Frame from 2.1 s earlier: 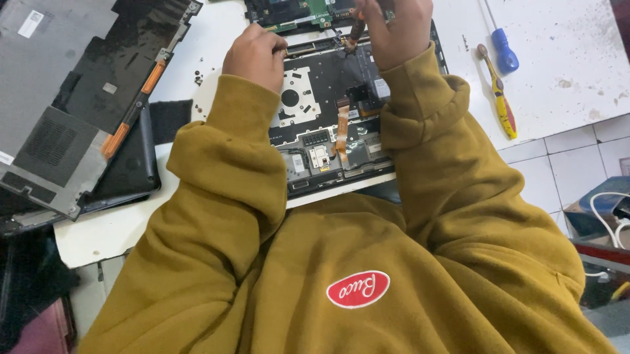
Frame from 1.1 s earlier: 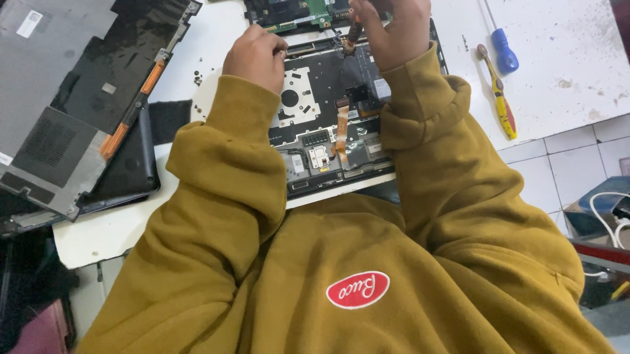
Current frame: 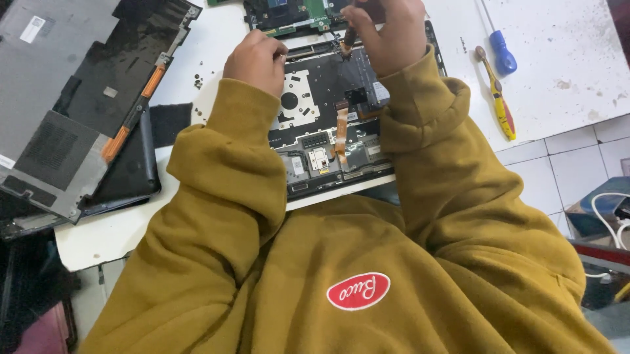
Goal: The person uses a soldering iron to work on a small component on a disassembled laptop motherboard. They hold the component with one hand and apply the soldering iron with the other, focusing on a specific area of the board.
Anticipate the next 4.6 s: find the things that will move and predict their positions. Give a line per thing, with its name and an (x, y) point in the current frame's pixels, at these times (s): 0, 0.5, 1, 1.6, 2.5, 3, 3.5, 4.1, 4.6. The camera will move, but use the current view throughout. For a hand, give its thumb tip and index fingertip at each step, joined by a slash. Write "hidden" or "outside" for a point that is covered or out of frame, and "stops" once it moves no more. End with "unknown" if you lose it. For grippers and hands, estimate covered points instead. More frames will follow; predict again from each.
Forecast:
orange and black screwdriver: (353, 26) (355, 24) (349, 27) (351, 26) (364, 22) (393, 7) outside (527, 14) (524, 33)
left hand: (281, 56)/(285, 53) (278, 55)/(283, 53) (278, 55)/(282, 53) (277, 55)/(284, 52) (280, 58)/(285, 56) (285, 68)/(297, 65) (282, 98)/(307, 101) (287, 89)/(302, 102) (287, 90)/(302, 101)
right hand: (348, 7)/(358, 8) (348, 1)/(360, 3) (352, 3)/(343, 3) outside outside unknown

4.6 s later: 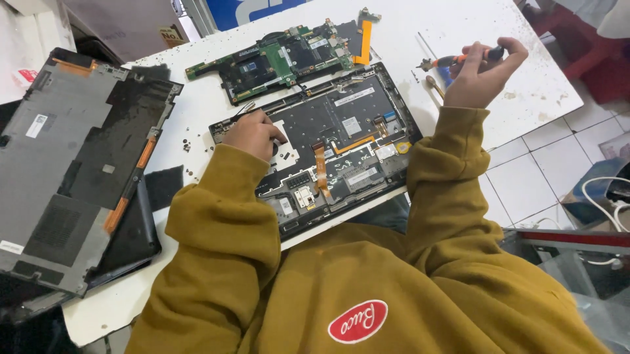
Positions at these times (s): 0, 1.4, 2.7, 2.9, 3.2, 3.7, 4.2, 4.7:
orange and black screwdriver: (461, 59) (438, 54) (331, 72) (333, 71) (329, 75) stops
left hand: (266, 137)/(282, 144) (293, 129)/(293, 117) (271, 128)/(269, 137) (274, 137)/(269, 145) (278, 142)/(271, 148) (275, 142)/(273, 145) (271, 138)/(273, 140) (275, 135)/(272, 140)
right hand: (479, 47)/(495, 42) (458, 35)/(474, 36) (339, 49)/(348, 44) (339, 48)/(346, 43) (335, 49)/(342, 46) (331, 52)/(340, 50) (330, 54)/(334, 42) (331, 55)/(330, 47)

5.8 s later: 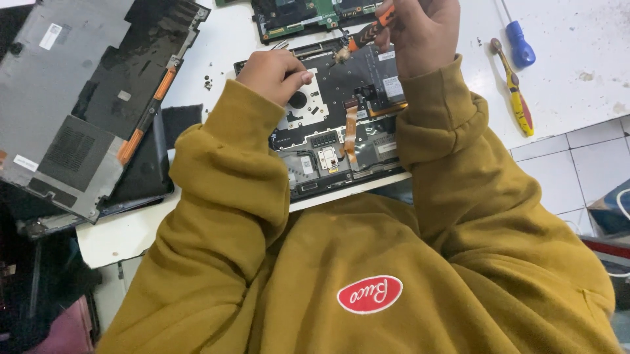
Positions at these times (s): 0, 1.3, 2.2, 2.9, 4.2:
left hand: (312, 73)/(306, 82) (312, 54)/(324, 75) (314, 60)/(317, 66) (314, 62)/(319, 63) (310, 59)/(318, 58)
right hand: outside outside outside outside (411, 2)/outside

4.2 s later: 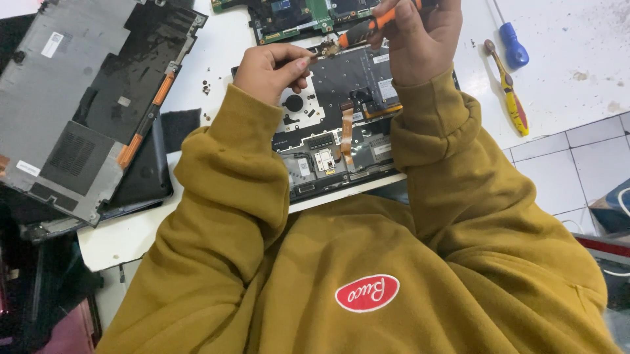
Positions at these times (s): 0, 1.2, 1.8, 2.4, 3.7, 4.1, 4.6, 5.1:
right hand: (404, 5)/outside (406, 3)/outside (404, 5)/outside (402, 5)/outside (402, 8)/(396, 0) (401, 11)/outside (399, 13)/outside (399, 13)/outside

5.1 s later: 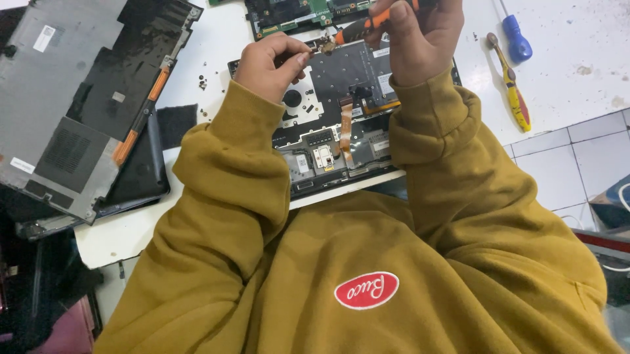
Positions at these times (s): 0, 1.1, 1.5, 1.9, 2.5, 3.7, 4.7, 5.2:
orange and black screwdriver: (374, 21) (370, 25) (364, 28) (366, 21) (348, 18) (326, 28) (337, 18) (348, 11)
left hand: (305, 54)/(310, 57) (301, 59)/(309, 59) (312, 79)/(315, 76) (305, 89)/(313, 82) (277, 56)/(293, 46) (272, 75)/(286, 69) (300, 57)/(296, 58) (299, 52)/(301, 56)
right hand: (399, 6)/outside (382, 4)/(394, 1) (366, 8)/(379, 9) (373, 0)/(384, 1) outside (325, 12)/(334, 18) outside outside

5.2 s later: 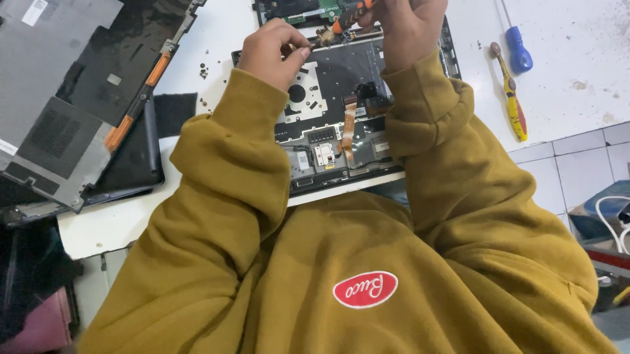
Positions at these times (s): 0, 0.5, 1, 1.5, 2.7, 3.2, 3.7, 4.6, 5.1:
orange and black screwdriver: (361, 9) (366, 8) (370, 8) outside stops
left hand: (306, 47)/(308, 51) (312, 49)/(311, 54) (316, 50)/(317, 54) (310, 44)/(314, 53) (310, 45)/(316, 50) (313, 44)/(317, 51) (311, 47)/(316, 50) (309, 47)/(318, 45) (309, 46)/(319, 43)

